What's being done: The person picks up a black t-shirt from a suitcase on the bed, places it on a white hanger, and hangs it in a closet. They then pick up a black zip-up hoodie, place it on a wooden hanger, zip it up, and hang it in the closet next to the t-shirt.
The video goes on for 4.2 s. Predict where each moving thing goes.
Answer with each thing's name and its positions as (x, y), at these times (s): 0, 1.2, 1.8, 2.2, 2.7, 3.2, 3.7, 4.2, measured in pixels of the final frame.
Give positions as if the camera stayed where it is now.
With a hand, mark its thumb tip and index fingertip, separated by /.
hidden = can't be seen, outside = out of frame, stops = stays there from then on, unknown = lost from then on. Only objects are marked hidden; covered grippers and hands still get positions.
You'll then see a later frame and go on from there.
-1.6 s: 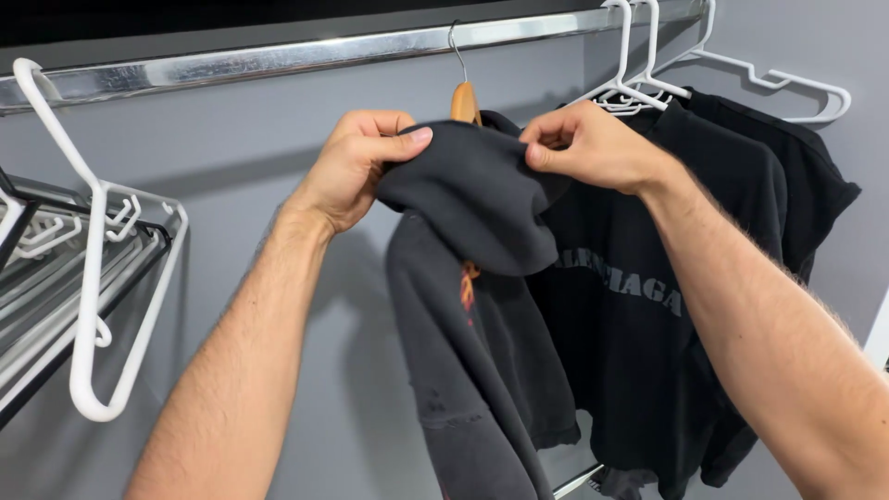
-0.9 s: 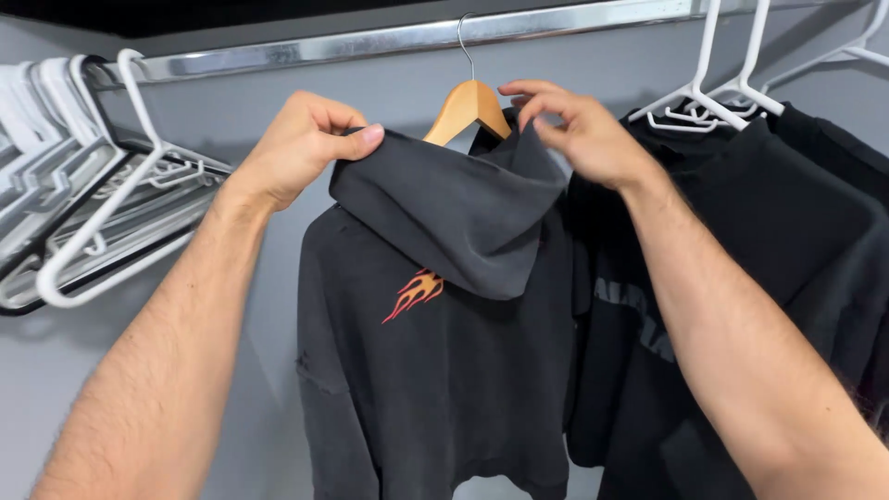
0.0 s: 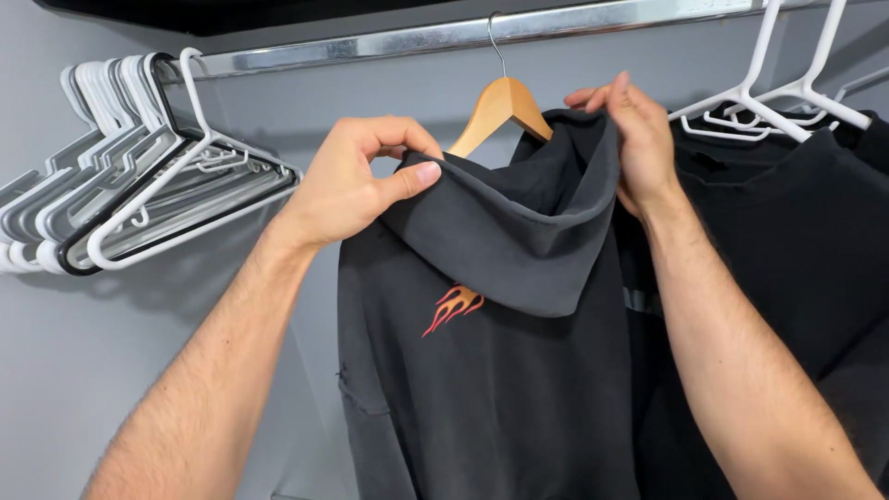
black zip-up hoodie with flame print: (493, 333) (719, 390) (684, 384) (682, 359) (636, 339) (710, 358) (711, 340) (682, 337)
wooden hanger: (504, 107) (703, 76) (681, 90) (701, 81) (667, 82) (726, 75) (721, 66) (728, 67)
left hand: (437, 174)/(439, 170) (714, 136)/(702, 164) (590, 121)/(586, 109) (624, 149)/(590, 116) (533, 128)/(542, 155) (574, 106)/(582, 139) (617, 87)/(590, 165) (615, 164)/(599, 160)
right hand: (627, 75)/(590, 113) (830, 93)/(803, 118) (790, 119)/(791, 99) (789, 146)/(801, 143) (756, 155)/(747, 140) (603, 148)/(621, 167) (623, 136)/(632, 154) (751, 65)/(732, 93)

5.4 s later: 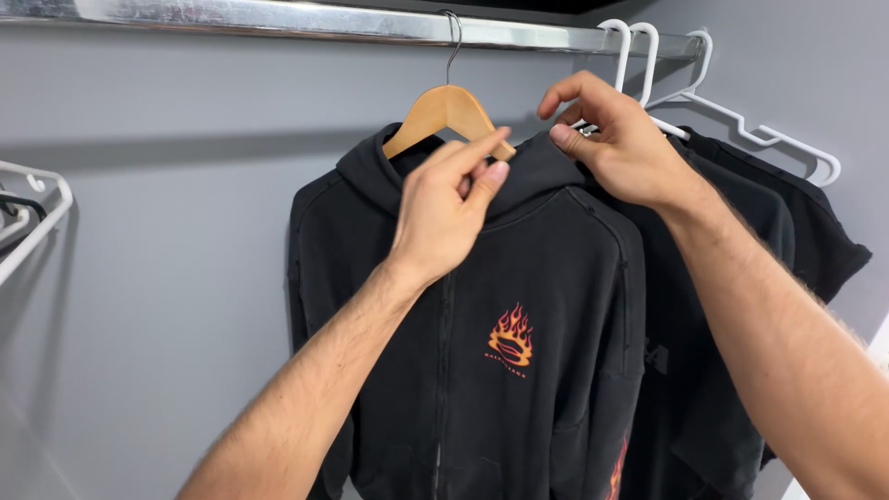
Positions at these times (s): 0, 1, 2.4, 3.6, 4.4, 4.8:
black zip-up hoodie with flame print: (472, 333) (491, 342) (505, 333) (492, 331) (537, 304) (577, 302)
wooden hanger: (449, 110) (481, 117) (507, 141) (494, 113) (518, 98) (543, 103)
left hand: (505, 168)/(505, 139) (373, 186)/(383, 176) (338, 357)/(344, 317) (312, 316)/(287, 265) (427, 173)/(427, 162) (463, 172)/(465, 162)
right hand: (551, 131)/(546, 116) (576, 151)/(589, 156) (408, 463)/(417, 441) (545, 285)/(556, 293) (639, 180)/(653, 188) (667, 176)/(678, 185)

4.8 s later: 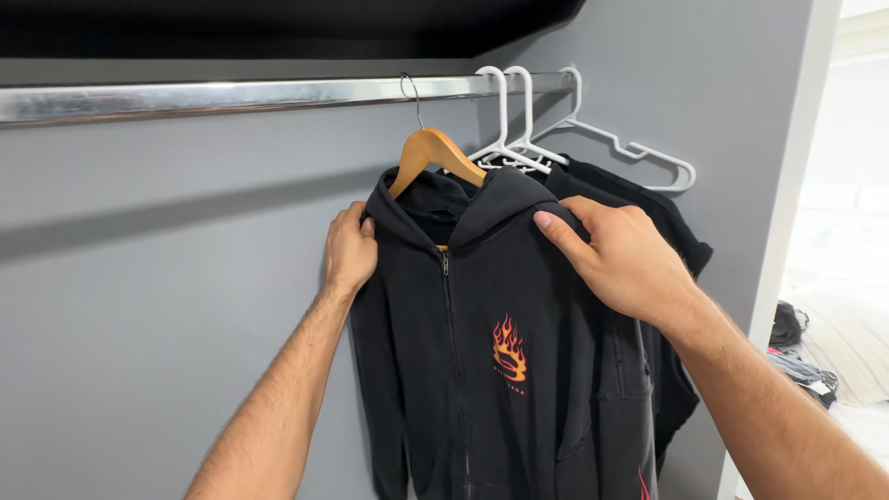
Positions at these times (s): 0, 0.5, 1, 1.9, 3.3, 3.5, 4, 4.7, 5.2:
black zip-up hoodie with flame print: (493, 340) (483, 316) (640, 421) outside (821, 281) (736, 263) (692, 274) (754, 286) (744, 298)
wooden hanger: (429, 150) (435, 119) (665, 249) outside (756, 53) (683, 59) (602, 117) (620, 123) (620, 123)
black t-shirt with grey lettering: (660, 347) (660, 347) (660, 347) (660, 347) (648, 341) (615, 339) (580, 309) (662, 305) (650, 318)
plain black t-shirt: (681, 236) (681, 236) (681, 236) (768, 224) (630, 281) (617, 295) (607, 289) (627, 284) (627, 284)
left hand: (369, 219)/(370, 209) (350, 197)/(354, 190) (485, 273)/(493, 267) (875, 247)/(801, 225) (743, 348)/(659, 326) (723, 368)/(659, 336) (674, 362)/(640, 342) (754, 390)/(748, 371) (762, 418)/(721, 369)
right hand: (543, 219)/(559, 220) (550, 188)/(559, 186) (744, 309)/(712, 302) outside (809, 70)/(790, 86) (723, 69)/(709, 81) (628, 126)/(617, 143) (754, 237)/(758, 190) (782, 390)/(776, 376)

